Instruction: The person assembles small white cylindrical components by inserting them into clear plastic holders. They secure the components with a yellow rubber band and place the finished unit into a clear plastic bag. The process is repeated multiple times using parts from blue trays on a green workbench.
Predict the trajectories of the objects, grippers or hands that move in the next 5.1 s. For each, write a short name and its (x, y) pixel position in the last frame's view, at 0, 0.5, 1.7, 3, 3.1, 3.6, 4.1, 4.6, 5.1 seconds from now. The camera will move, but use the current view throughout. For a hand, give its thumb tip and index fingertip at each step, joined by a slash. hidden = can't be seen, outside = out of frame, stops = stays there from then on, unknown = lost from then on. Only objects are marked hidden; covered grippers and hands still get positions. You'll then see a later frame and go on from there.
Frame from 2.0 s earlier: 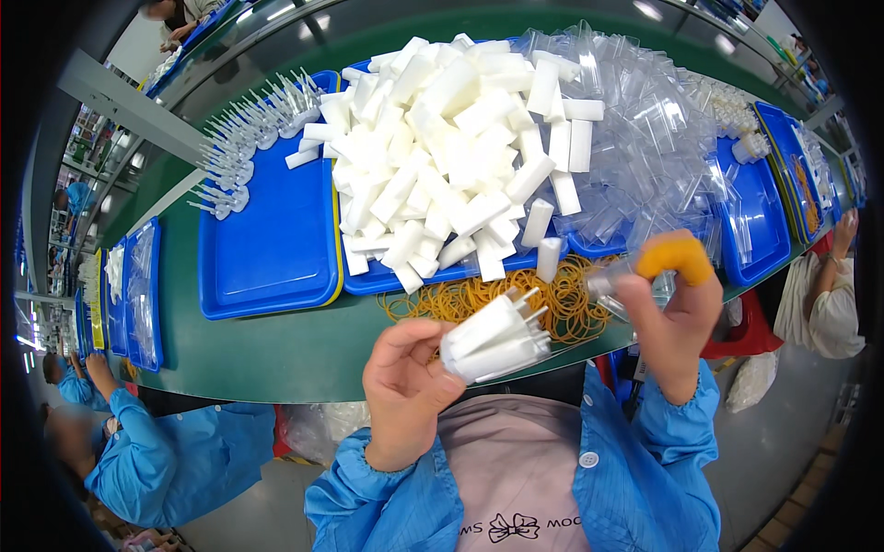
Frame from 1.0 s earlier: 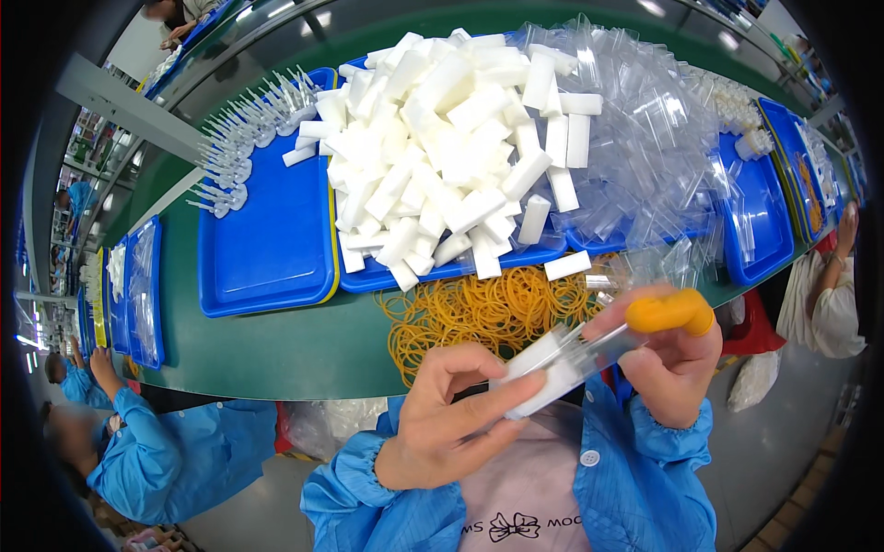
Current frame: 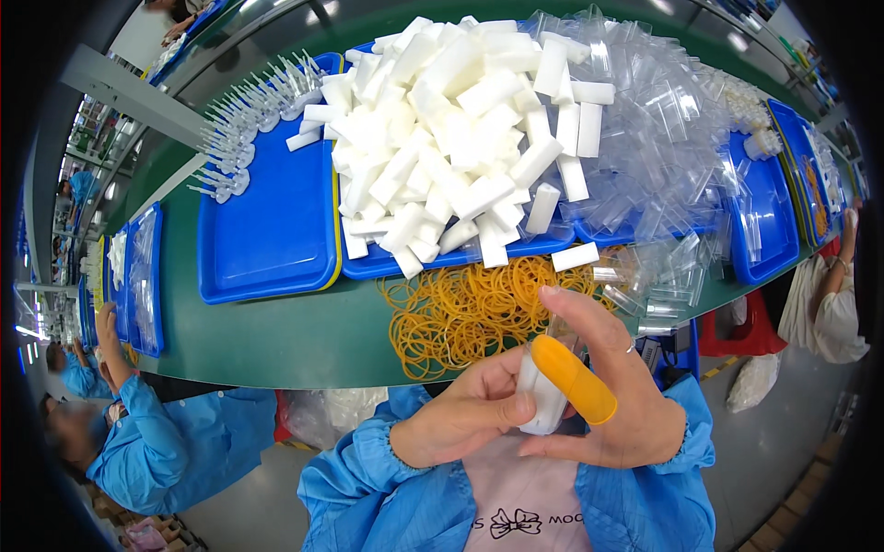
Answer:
pronged holder filled with white pieces: (543, 392) (509, 403) (441, 419) (458, 383) (474, 393) (372, 356) (380, 360) (499, 394) (496, 395)
clear plastic sleeve: (559, 352) (513, 373) hidden hidden hidden hidden hidden hidden hidden
yellow rubber band: hidden hidden hidden hidden hidden (371, 353) (391, 363) (489, 414) (486, 413)
metal tweezers: hidden hidden hidden hidden hidden (528, 354) (542, 378) (646, 341) (612, 338)
left hand: (532, 397)/(567, 358) (506, 395)/(550, 354) (471, 460)/(464, 419) (452, 372)/(435, 305) (466, 369)/(444, 303) (345, 360)/(359, 281) (345, 374)/(386, 300) (518, 440)/(508, 350) (521, 430)/(502, 348)
right hand: (535, 435)/(526, 351) (509, 464)/(495, 405) (465, 368)/(451, 323) (510, 405)/(488, 312) (490, 413)/(465, 357) (576, 365)/(584, 350) (571, 378)/(568, 360) (603, 374)/(587, 343) (557, 383)/(548, 355)

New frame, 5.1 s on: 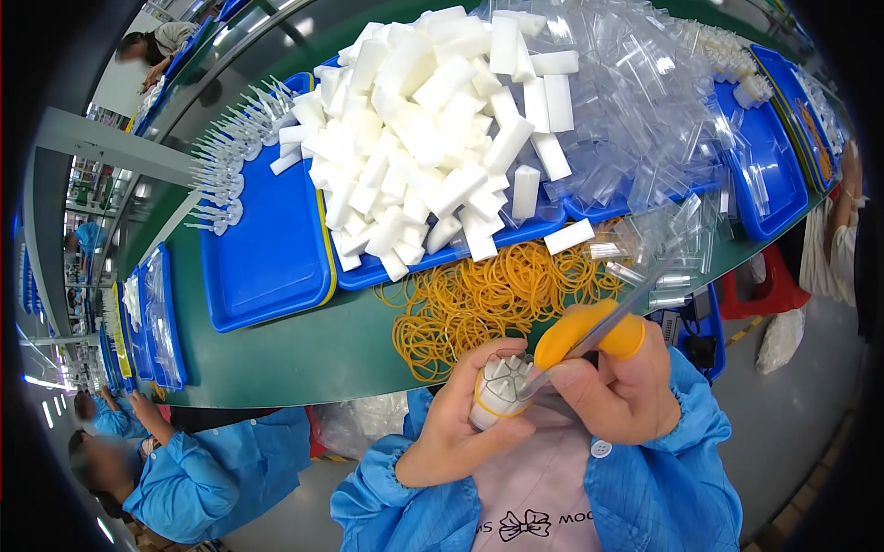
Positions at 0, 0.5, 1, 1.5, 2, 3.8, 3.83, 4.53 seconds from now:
pronged holder filled with white pieces: (501, 391) (513, 378) (506, 375) (493, 373) (507, 385) (480, 383) (473, 380) (410, 357)
yellow rubber band: (493, 410) (499, 387) (492, 387) (491, 387) (508, 391) (480, 385) (473, 383) (407, 348)
metal tweezers: (608, 320) (610, 296) (629, 276) (637, 268) (616, 278) (659, 301) (653, 300) (521, 351)
left hand: (530, 425)/(504, 341) (541, 397)/(512, 322) (536, 400)/(508, 318) (498, 405)/(524, 332) (486, 382)/(531, 330) (424, 362)/(507, 324) (414, 359)/(497, 319) (349, 340)/(424, 299)
right hand: (552, 374)/(540, 346) (573, 335)/(557, 315) (611, 292)/(591, 284) (612, 297)/(589, 272) (587, 318)/(564, 290) (600, 322)/(596, 296) (591, 330)/(586, 301) (575, 348)/(576, 334)

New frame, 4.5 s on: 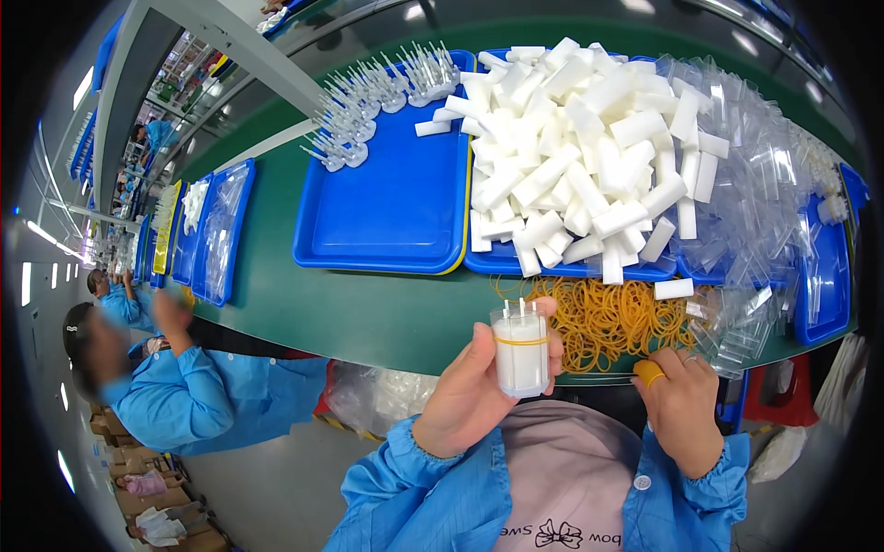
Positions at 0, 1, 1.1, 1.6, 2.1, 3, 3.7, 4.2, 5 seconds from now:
pronged holder filled with white pieces: (521, 351) (618, 405) (619, 404) (621, 406) (621, 396) (621, 390) (626, 388) (824, 328) (823, 207)
yellow rubber band: (521, 342) (612, 396) (613, 394) (615, 397) (617, 391) (615, 391) (595, 399) (830, 338) hidden
metal tweezers: (597, 377) hidden hidden hidden hidden hidden hidden (644, 372) (644, 372)
left hand: (475, 318)/(544, 302) (598, 401)/(634, 371) (595, 403)/(636, 371) (595, 417)/(641, 374) (604, 409)/(634, 357) (601, 396)/(628, 356) (604, 425)/(625, 359) (578, 423)/(589, 347) (516, 366)/(514, 350)
right hand: (642, 387)/(648, 375) (600, 452)/(628, 369) (598, 451)/(631, 364) (603, 450)/(638, 357) (603, 440)/(632, 357) (599, 438)/(632, 359) (610, 455)/(654, 351) (814, 349)/(842, 300) (822, 230)/(825, 216)

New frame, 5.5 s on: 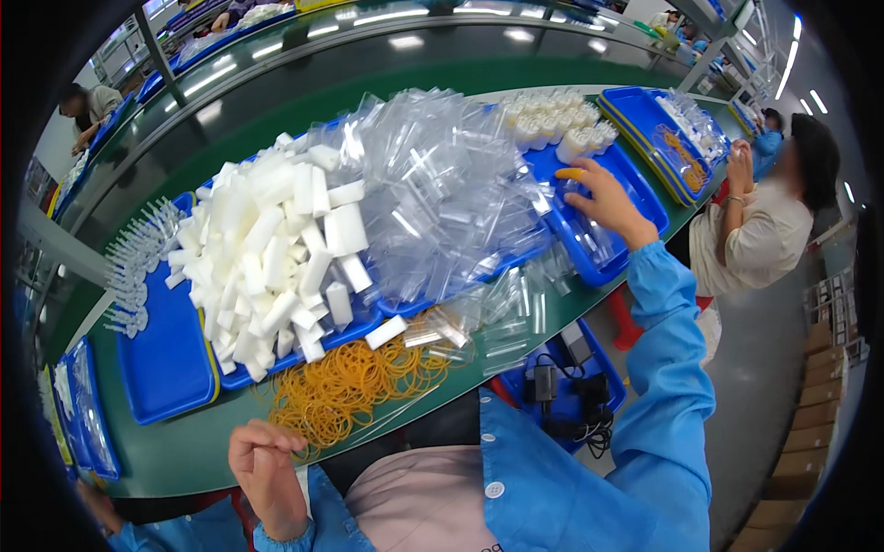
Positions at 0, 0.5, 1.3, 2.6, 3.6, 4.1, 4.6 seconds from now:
pronged plastic holder: (126, 328) (126, 328) (123, 310) (367, 466) (323, 435) (328, 429) (328, 428)
white foam piece: (385, 331) (385, 331) (378, 340) (402, 422) (324, 432) (342, 429) (341, 427)
white foam piece: (338, 304) (338, 304) (338, 304) (338, 304) (342, 311) (384, 342) (394, 343)
left hand: (257, 445)/(266, 440) (155, 331)/(148, 317) (127, 319)/(121, 301) (369, 501)/(360, 481) (334, 472)/(307, 453) (322, 462)/(313, 449) (323, 459)/(313, 445)
right hand: (570, 198)/(563, 175) (475, 350)/(478, 332) (397, 348)/(377, 328) (415, 403)/(406, 382) (353, 320)/(355, 302) (389, 355)/(388, 331) (409, 350)/(414, 335)

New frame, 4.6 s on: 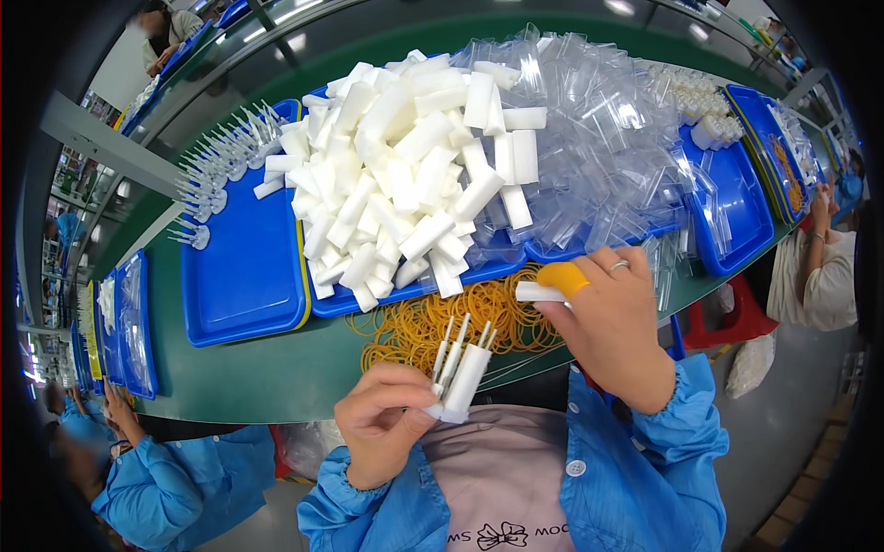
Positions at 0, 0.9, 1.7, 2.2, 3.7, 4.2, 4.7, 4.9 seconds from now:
pronged plastic holder: (457, 378) (502, 410) (499, 423) (429, 371) (432, 351) (445, 362) (469, 375) (471, 380)
white foam piece: (467, 378) (511, 414) hidden hidden hidden hidden hidden hidden
white foam piece: (540, 291) (557, 348) (501, 422) hidden hidden hidden hidden hidden
white foam piece: (427, 235) (427, 235) (427, 235) (426, 234) (443, 240) (480, 260) (501, 303) (509, 313)
left hand: (435, 412)/(428, 395) (466, 443)/(482, 434) (479, 440)/(474, 417) (411, 407)/(402, 391) (417, 386)/(411, 371) (426, 402)/(428, 389) (435, 427)/(456, 409) (434, 428)/(458, 411)
right hand: (552, 302)/(560, 287) (572, 319)/(564, 319) (514, 426)/(515, 401) (471, 250)/(461, 229) (468, 271)/(465, 234) (505, 257)/(496, 247) (505, 263)/(517, 286) (507, 277)/(524, 295)

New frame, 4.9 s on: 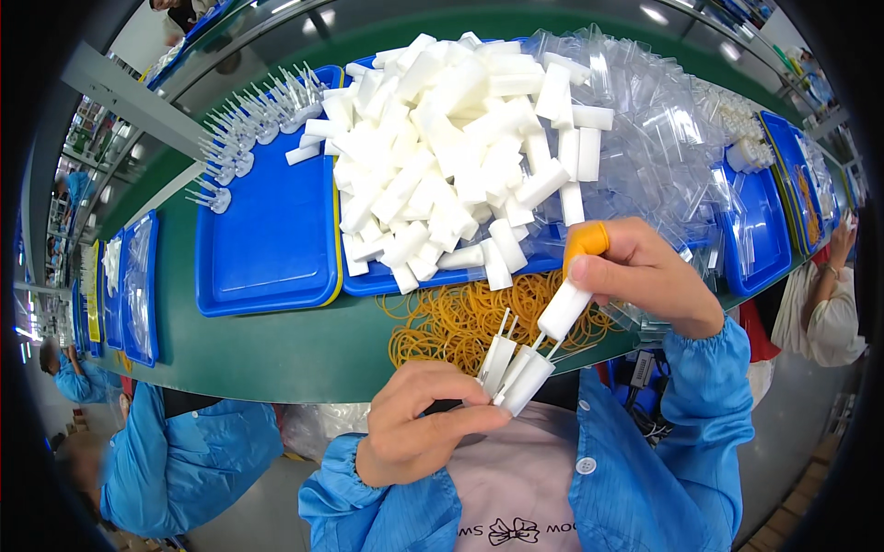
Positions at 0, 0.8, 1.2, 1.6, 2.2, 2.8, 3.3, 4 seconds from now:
pronged plastic holder: (515, 374) (501, 358) (499, 356) (502, 358) (523, 379) (533, 416) (536, 400) (527, 376)
white foam piece: (565, 309) (518, 358) (516, 356) (519, 360) hidden hidden hidden hidden
white foam piece: (507, 246) (506, 246) (511, 254) (540, 261) (537, 316) (526, 408) hidden hidden
left hand: (469, 422)/(502, 406) (469, 393)/(473, 381) (468, 390)/(473, 374) (473, 395)/(476, 384) (489, 424)/(507, 410) (507, 452)/(506, 445) (516, 403)/(545, 350) (522, 387)/(539, 343)
right hand: (569, 272)/(576, 292) (515, 267)/(529, 248) (516, 269)/(527, 253) (541, 261)/(540, 241) (551, 301)/(524, 273) (553, 424)/(550, 400) (549, 403)/(540, 363) (528, 419)/(526, 357)

